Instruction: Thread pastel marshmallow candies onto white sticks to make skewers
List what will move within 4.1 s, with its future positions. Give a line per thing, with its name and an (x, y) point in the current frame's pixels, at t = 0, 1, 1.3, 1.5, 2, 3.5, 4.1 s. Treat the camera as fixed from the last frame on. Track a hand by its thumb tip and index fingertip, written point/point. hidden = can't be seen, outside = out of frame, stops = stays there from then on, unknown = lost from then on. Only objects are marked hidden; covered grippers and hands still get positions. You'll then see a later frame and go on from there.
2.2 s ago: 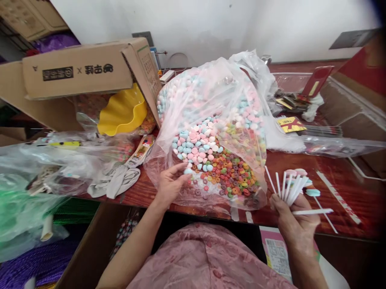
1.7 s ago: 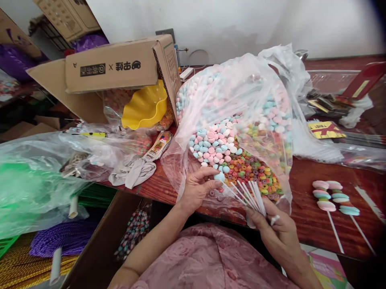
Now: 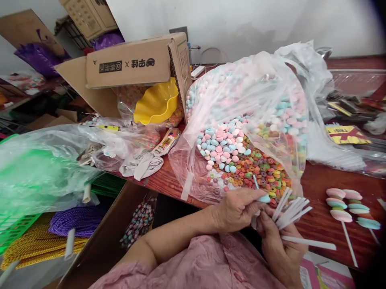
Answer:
bunch of white sticks: (289, 214) (272, 207) (265, 210) (252, 207) (249, 205) (257, 203) (254, 201)
white skewer stick with candies: (259, 191) (258, 204) (254, 206) (247, 205) (246, 205) (246, 201) (242, 200)
blue marshmallow: (264, 198) (261, 206) (256, 207) (249, 207) (248, 207) (247, 203) (244, 202)
left hand: (264, 207)/(272, 195) (223, 184)/(223, 189) (227, 184)/(226, 186) (227, 187)/(228, 189) (227, 190)/(231, 187) (239, 191)/(236, 184) (237, 182)/(233, 176)
right hand: (260, 215)/(258, 210) (266, 220)/(259, 217) (264, 221)/(255, 216) (259, 220)/(250, 217) (258, 215)/(251, 215) (253, 214)/(251, 223) (251, 215)/(250, 226)

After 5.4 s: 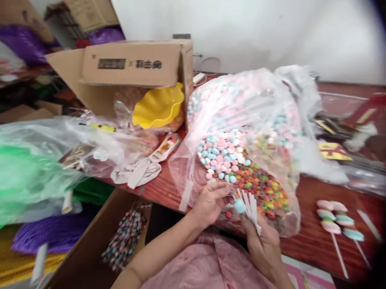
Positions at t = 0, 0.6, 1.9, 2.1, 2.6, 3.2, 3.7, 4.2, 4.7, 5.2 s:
bunch of white sticks: (250, 207) (283, 211) (261, 219) (249, 218) (241, 222) (246, 220) (244, 219) (242, 216) (237, 211) (258, 223)
white skewer stick with candies: (239, 205) (268, 206) (252, 216) (244, 216) (240, 223) (241, 218) (240, 218) (242, 218) (241, 212) (250, 220)
blue marshmallow: (240, 206) (268, 209) (254, 218) (246, 218) (242, 225) (243, 220) (243, 220) (245, 220) (249, 221) (254, 222)
red candy ring: (233, 191) (267, 203) (250, 212) hidden hidden hidden hidden hidden hidden hidden
pink marshmallow: hidden hidden (235, 189) (227, 196) (227, 198) (226, 200) (226, 201) (228, 202) (229, 203) (230, 204)
blue marshmallow: hidden hidden (231, 184) hidden hidden hidden hidden hidden hidden (214, 207)
left hand: (236, 192)/(236, 190) (233, 166)/(232, 163) (240, 195)/(234, 179) (231, 199)/(235, 193) (224, 207)/(232, 206) (224, 194)/(226, 195) (227, 205)/(225, 202) (227, 204)/(227, 201) (229, 205)/(226, 206) (214, 207)/(214, 208)
right hand: (245, 220)/(239, 208) (270, 220)/(261, 220) (261, 231)/(247, 218) (258, 231)/(244, 226) (258, 237)/(244, 233) (257, 234)/(244, 231) (257, 232)/(247, 235) (262, 232)/(253, 230) (261, 221)/(257, 222) (267, 231)/(260, 237)

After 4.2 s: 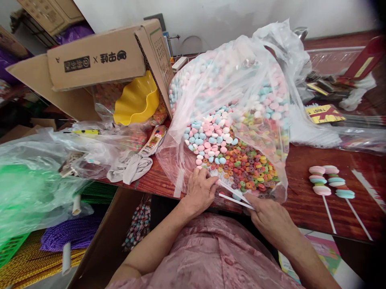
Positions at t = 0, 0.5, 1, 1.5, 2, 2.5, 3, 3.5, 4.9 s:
bunch of white sticks: (234, 193) (227, 189) (247, 197) (235, 196) (230, 196) (246, 193) (248, 194) (241, 199) (235, 197)
blue marshmallow: hidden hidden (205, 189) (207, 184) (210, 178) (213, 171) (205, 173) (214, 182) (212, 180)
left hand: (217, 184)/(218, 182) (220, 185)/(218, 187) (204, 189)/(205, 190) (217, 192)/(215, 178) (215, 182)/(219, 178) (209, 171)/(207, 168) (206, 169)/(207, 167) (215, 175)/(217, 176) (208, 173)/(218, 180)
right hand: (253, 204)/(245, 204) (249, 195)/(246, 196) (255, 202)/(250, 209) (249, 207)/(241, 210) (246, 207)/(231, 196) (240, 201)/(242, 215) (244, 203)/(239, 207) (244, 205)/(236, 210) (240, 205)/(226, 201)

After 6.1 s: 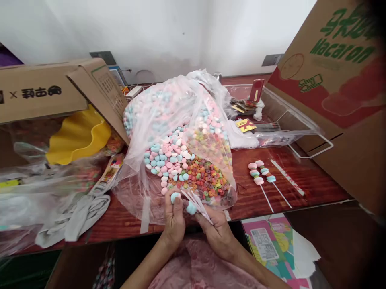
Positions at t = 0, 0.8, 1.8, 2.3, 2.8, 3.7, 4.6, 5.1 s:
bunch of white sticks: (198, 206) (203, 202) (219, 206) (234, 195) (224, 201) (208, 200) (214, 195) (229, 193)
white skewer stick with candies: (186, 205) (190, 202) (205, 210) (220, 197) (214, 203) (199, 203) (201, 201) (216, 194)
blue marshmallow: (191, 208) (194, 205) (209, 213) (224, 202) (219, 207) (203, 207) (205, 204) (220, 200)
red candy ring: hidden (191, 201) (212, 199) (221, 198) (215, 204) (199, 204) (211, 199) (218, 197)
pink marshmallow: (179, 199) (186, 197) (204, 208) (219, 196) (212, 202) (197, 202) (209, 197) (216, 194)
blue marshmallow: (175, 197) (183, 196) (207, 194) (217, 193) (210, 200) (194, 200) (200, 198) (214, 192)
orange candy ring: hidden hidden hidden hidden (195, 193) (184, 189) (203, 188) (212, 188)
left hand: (178, 196)/(182, 194) (169, 188)/(184, 183) (200, 203)/(208, 208) (192, 193)/(196, 189) (193, 194)/(193, 194) (184, 189)/(181, 189) (200, 202)/(203, 197) (175, 174)/(176, 175)
right hand: (198, 215)/(186, 213) (198, 213)/(205, 227) (208, 220)/(210, 226) (227, 210)/(228, 217) (223, 215)/(224, 222) (208, 216)/(209, 224) (205, 211)/(208, 224) (223, 207)/(225, 216)

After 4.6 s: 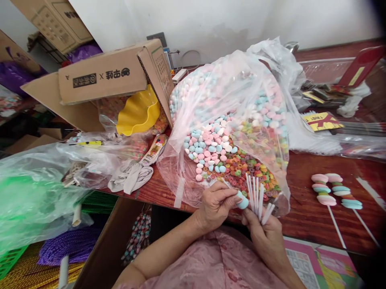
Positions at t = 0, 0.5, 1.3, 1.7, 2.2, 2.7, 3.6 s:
bunch of white sticks: (257, 197) (276, 200) (263, 202) (240, 196) (245, 203) (246, 205) (238, 208)
white skewer stick with candies: (240, 198) (255, 196) (245, 199) (230, 194) (231, 204) (232, 204) (228, 203)
blue marshmallow: (243, 203) (261, 204) (251, 206) (237, 200) (238, 210) (239, 210) (235, 211)
red candy ring: (250, 200) (258, 199) (248, 202) (232, 196) (233, 206) (235, 206) hidden
pink marshmallow: (248, 197) (256, 196) (246, 199) (230, 193) (230, 203) (231, 203) (228, 201)
blue marshmallow: (239, 195) (254, 193) (244, 196) (227, 192) (227, 201) (229, 200) (226, 198)
orange candy ring: (243, 186) (252, 188) (241, 190) (223, 187) (222, 195) stops
white and blue marshmallow: hidden hidden (211, 177) (208, 184) (210, 181) (212, 182) (221, 186)
left hand: (241, 200)/(243, 196) (212, 163)/(212, 165) (214, 180)/(212, 183) (212, 187)/(210, 191) (212, 182)/(208, 175) (216, 187)/(211, 175) (222, 188)/(228, 183)
right hand: (243, 211)/(244, 225) (265, 213)/(264, 222) (258, 215)/(262, 229) (243, 205)/(240, 212) (245, 217)/(249, 233) (248, 222)/(247, 230) (253, 227)/(235, 213)

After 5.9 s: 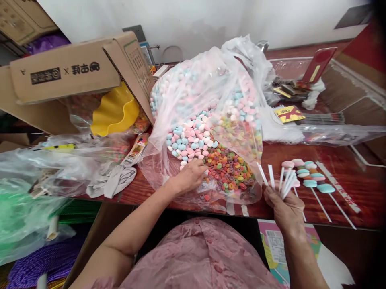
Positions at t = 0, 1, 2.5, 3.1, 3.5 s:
bunch of white sticks: (280, 182) (224, 192) (243, 187) (249, 192) (243, 193)
pink and blue marshmallow: hidden (191, 170) (224, 186) (233, 189) (229, 190)
left hand: (205, 174)/(207, 175) (192, 174)/(189, 164) (218, 195)/(225, 185) (194, 179)/(198, 177) (195, 181)/(197, 185)
right hand: (265, 186)/(264, 187) (216, 204)/(216, 211) (229, 196)/(227, 194) (239, 203)/(235, 202) (235, 203)/(233, 205)

